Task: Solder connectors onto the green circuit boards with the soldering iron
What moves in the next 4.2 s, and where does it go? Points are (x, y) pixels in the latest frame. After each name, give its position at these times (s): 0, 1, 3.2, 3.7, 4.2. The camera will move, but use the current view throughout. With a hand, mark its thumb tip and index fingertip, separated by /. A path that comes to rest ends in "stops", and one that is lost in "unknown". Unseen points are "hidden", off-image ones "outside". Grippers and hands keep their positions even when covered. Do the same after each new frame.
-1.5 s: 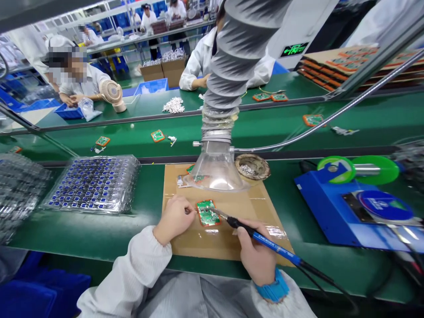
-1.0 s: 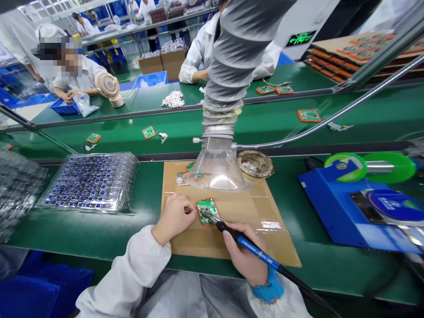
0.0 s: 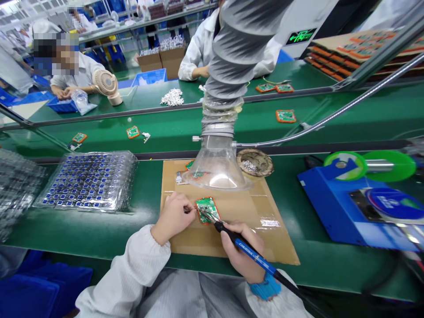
blue and black soldering iron: (240, 242) (299, 227) hidden hidden hidden
green circuit board with orange rim: (207, 209) (207, 211) (133, 103) stops
green circuit board with orange rim: (133, 133) (133, 133) hidden hidden (121, 125)
left hand: (192, 210)/(192, 216) (191, 210)/(191, 215) (104, 134)/(98, 136) unknown
right hand: (223, 230)/(224, 229) (275, 209)/(278, 206) unknown

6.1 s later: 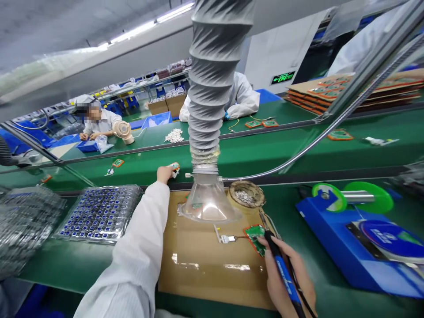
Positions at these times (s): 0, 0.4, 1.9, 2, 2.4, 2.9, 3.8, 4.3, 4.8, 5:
blue and black soldering iron: (279, 261) (292, 293) hidden hidden (223, 262) (221, 260) (240, 259) (239, 261) (238, 265) (238, 265)
green circuit board with orange rim: (175, 167) (166, 234) hidden hidden (192, 241) (192, 237) (203, 236) stops
left hand: (178, 168)/(174, 167) (164, 226)/(161, 232) (114, 207)/(115, 209) (126, 213)/(127, 214) (192, 239)/(189, 241) (204, 253)/(200, 255) (192, 236)/(192, 241) stops
right hand: (266, 249)/(270, 235) (265, 272)/(273, 258) unknown

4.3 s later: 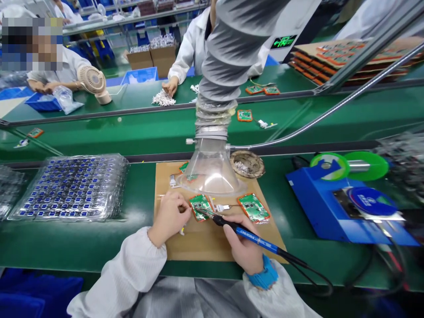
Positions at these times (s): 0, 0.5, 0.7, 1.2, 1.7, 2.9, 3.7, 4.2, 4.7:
blue and black soldering iron: (238, 230) (237, 232) (236, 232) (236, 232) (237, 234) (294, 221) (287, 215) (280, 212) (279, 215)
green circuit board with orange rim: (201, 208) (202, 204) (201, 204) (201, 204) (201, 204) (203, 206) (159, 160) (73, 144) (73, 144)
left hand: (188, 208)/(188, 214) (188, 208)/(188, 214) (188, 208)/(188, 214) (188, 209)/(187, 215) (188, 209)/(187, 215) (188, 211)/(188, 216) (144, 153)/(141, 157) (175, 139)/(179, 129) (162, 145)/(165, 144)
right hand: (225, 223)/(224, 221) (221, 225)/(221, 223) (221, 224)/(222, 222) (221, 225)/(221, 223) (222, 226)/(222, 225) (279, 211)/(279, 206) (271, 203)/(274, 194) (266, 202)/(269, 196) (266, 204)/(269, 198)

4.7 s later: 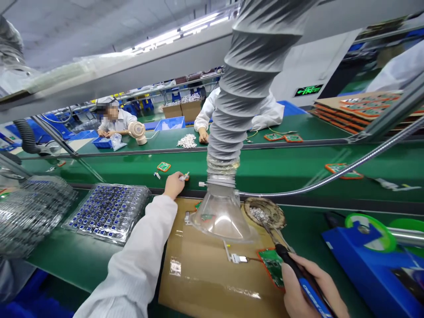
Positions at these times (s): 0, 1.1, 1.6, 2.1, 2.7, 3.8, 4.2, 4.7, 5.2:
blue and black soldering iron: (301, 280) (219, 276) (222, 278) (226, 280) (234, 283) (262, 298) (253, 301) (251, 300) (248, 303)
green circuit board with orange rim: hidden (196, 265) (198, 265) (201, 264) (203, 259) (211, 255) stops
left hand: (182, 180)/(185, 180) (121, 213)/(126, 209) (120, 210)/(122, 211) (185, 249)/(179, 250) (212, 273)/(206, 273) (200, 250)/(200, 258) stops
right hand: (284, 262)/(288, 256) (209, 271)/(210, 257) unknown

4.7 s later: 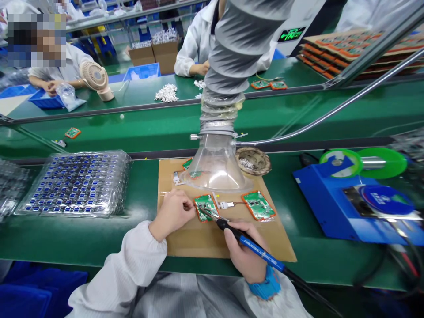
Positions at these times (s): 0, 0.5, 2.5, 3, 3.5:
blue and black soldering iron: (242, 238) (239, 240) (296, 223) (294, 221) (293, 220)
green circuit board with orange rim: (206, 207) (206, 206) (157, 153) (149, 140) (78, 147)
green circuit board with orange rim: (318, 123) (318, 123) (318, 123) (318, 123) (150, 122)
left hand: (192, 209)/(191, 214) (192, 208)/(191, 213) (143, 145)/(141, 143) (158, 153)/(154, 149) (167, 137)/(162, 138)
right hand: (226, 228)/(227, 228) (223, 229)/(226, 230) (281, 211)/(285, 201) (280, 212)/(283, 204) (279, 209)/(281, 204)

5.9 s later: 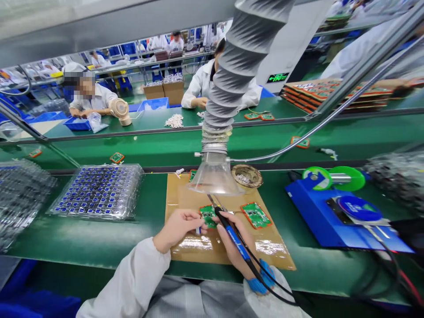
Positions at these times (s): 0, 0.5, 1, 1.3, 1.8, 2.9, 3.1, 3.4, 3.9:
blue and black soldering iron: (231, 231) (232, 226) (253, 235) (251, 240) (243, 239) (243, 241) (247, 241) (257, 238) (283, 216)
green circuit board with orange rim: (209, 216) (215, 208) (215, 208) (216, 205) (215, 203) (214, 201) (215, 201) (214, 202) (211, 200)
left hand: (205, 219)/(201, 224) (211, 223)/(209, 227) (198, 215)/(198, 221) (197, 216)/(198, 222) (198, 217)/(198, 222) (198, 216)/(198, 221) (198, 216)/(198, 222) (197, 216)/(197, 222) (191, 213)/(188, 217)
right hand: (217, 226)/(220, 214) (214, 219)/(219, 211) (236, 224)/(236, 216) (235, 231)/(233, 229) (229, 231)/(228, 229) (229, 231)/(228, 230) (232, 231)/(231, 230) (245, 228)/(244, 227) (266, 201)/(270, 194)

